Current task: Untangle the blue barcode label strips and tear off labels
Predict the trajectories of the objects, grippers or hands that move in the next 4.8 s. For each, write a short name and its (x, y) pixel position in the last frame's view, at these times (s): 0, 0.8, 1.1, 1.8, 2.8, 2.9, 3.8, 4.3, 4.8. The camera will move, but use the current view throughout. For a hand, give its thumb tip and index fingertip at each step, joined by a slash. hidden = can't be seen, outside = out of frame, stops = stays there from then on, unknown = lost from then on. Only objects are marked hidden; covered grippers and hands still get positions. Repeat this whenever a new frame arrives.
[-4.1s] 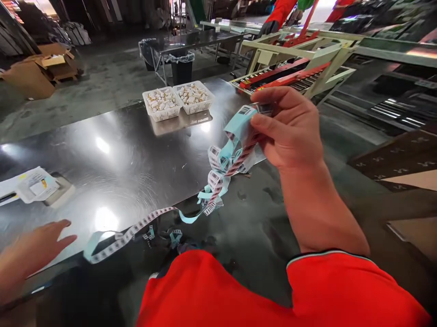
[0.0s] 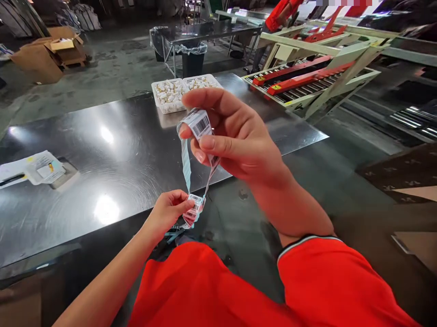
tangled blue barcode label strips: (194, 195) (170, 215) (168, 218) (171, 218) (167, 226) (170, 223) (154, 245) (154, 236) (158, 231)
single white barcode label: hidden hidden hidden hidden hidden (142, 214) outside outside outside
left hand: (198, 198)/(191, 207) (168, 200)/(161, 209) (160, 201)/(154, 209) (161, 209)/(163, 210) (161, 220)/(154, 228) (150, 218)/(145, 226) outside/(122, 298) (32, 326)/(112, 282) outside/(120, 268)
right hand: (204, 137)/(189, 96) (176, 204)/(176, 204) (172, 206)/(182, 210) (177, 203)/(178, 206) (174, 212)/(178, 217) (185, 199)/(187, 209) (185, 197)/(187, 198) (175, 201)/(167, 205) (178, 199)/(166, 205)

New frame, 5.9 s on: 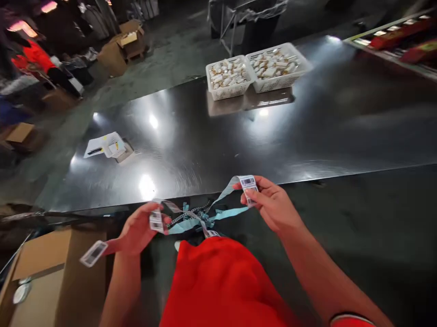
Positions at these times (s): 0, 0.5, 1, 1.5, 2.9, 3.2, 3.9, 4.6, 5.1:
tangled blue barcode label strips: (198, 216) (206, 213) (190, 209) (201, 206) (194, 220) (193, 214) (180, 231) (179, 230) (184, 230)
single white barcode label: (94, 253) (76, 260) (55, 268) (143, 253) hidden (161, 269) (199, 302) (191, 273) (255, 183)
left hand: (105, 247)/(154, 205) (17, 226)/(76, 190) (112, 212)/(129, 194) (136, 253)/(158, 246) unknown
right hand: (244, 189)/(242, 182) (411, 189)/outside (230, 196)/(226, 207) (208, 174)/(201, 178) (192, 206)/(194, 213) (190, 216)/(190, 220) (191, 254)/(198, 264) (192, 252)/(198, 256) (248, 183)/(250, 186)

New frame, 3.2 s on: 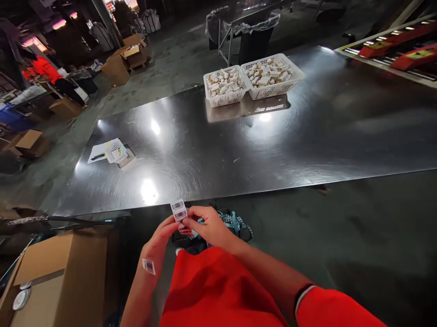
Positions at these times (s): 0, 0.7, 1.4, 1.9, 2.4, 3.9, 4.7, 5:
tangled blue barcode label strips: (186, 218) (171, 236) (171, 237) (178, 235) (184, 234) (182, 227) (178, 222) (180, 221)
single white barcode label: (148, 266) (180, 274) (184, 255) (241, 183) (369, 158) hidden (246, 195) (246, 195)
left hand: (171, 227)/(178, 217) (169, 264)/(125, 245) (175, 250)/(138, 236) unknown
right hand: (182, 219)/(183, 224) (180, 255)/(189, 266) (185, 256)/(191, 259) (241, 188)/(241, 190) (272, 168)/(264, 172) unknown

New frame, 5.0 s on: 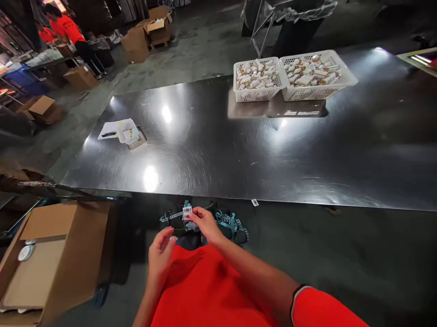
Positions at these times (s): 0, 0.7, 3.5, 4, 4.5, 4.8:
tangled blue barcode label strips: (191, 216) (192, 227) (160, 214) hidden hidden hidden
right hand: (185, 214)/(189, 218) (185, 235)/(184, 235) (135, 216)/(135, 215) (127, 189)/(128, 189) (118, 145)/(119, 143) (121, 138)/(119, 132)

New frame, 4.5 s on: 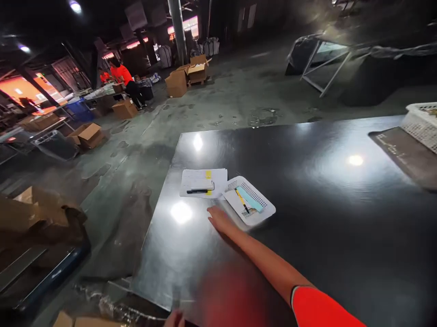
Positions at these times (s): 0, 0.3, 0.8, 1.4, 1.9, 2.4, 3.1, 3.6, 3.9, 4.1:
small white basket with stationery: (249, 201) (249, 201) (249, 201) (249, 201) (249, 201) (249, 201) (249, 201) (249, 201) (252, 200) (280, 200)
black marker pen: (197, 192) (197, 192) (196, 192) (198, 180) stops
white rectangular device: (201, 184) (201, 184) (199, 187) (204, 175) stops
left hand: (186, 292)/(187, 284) (190, 238)/(192, 230) (203, 214)/(199, 202) (200, 214)/(199, 203) (187, 208)/(184, 200) (193, 201)/(188, 192) stops
right hand: (210, 217)/(208, 211) (204, 198)/(200, 187) (202, 197)/(196, 186) (203, 188)/(198, 178) (203, 219)/(202, 215) (202, 219)/(202, 214) (202, 218)/(201, 213) (202, 217)/(201, 212) (219, 209)/(220, 204) (235, 206)/(241, 199)

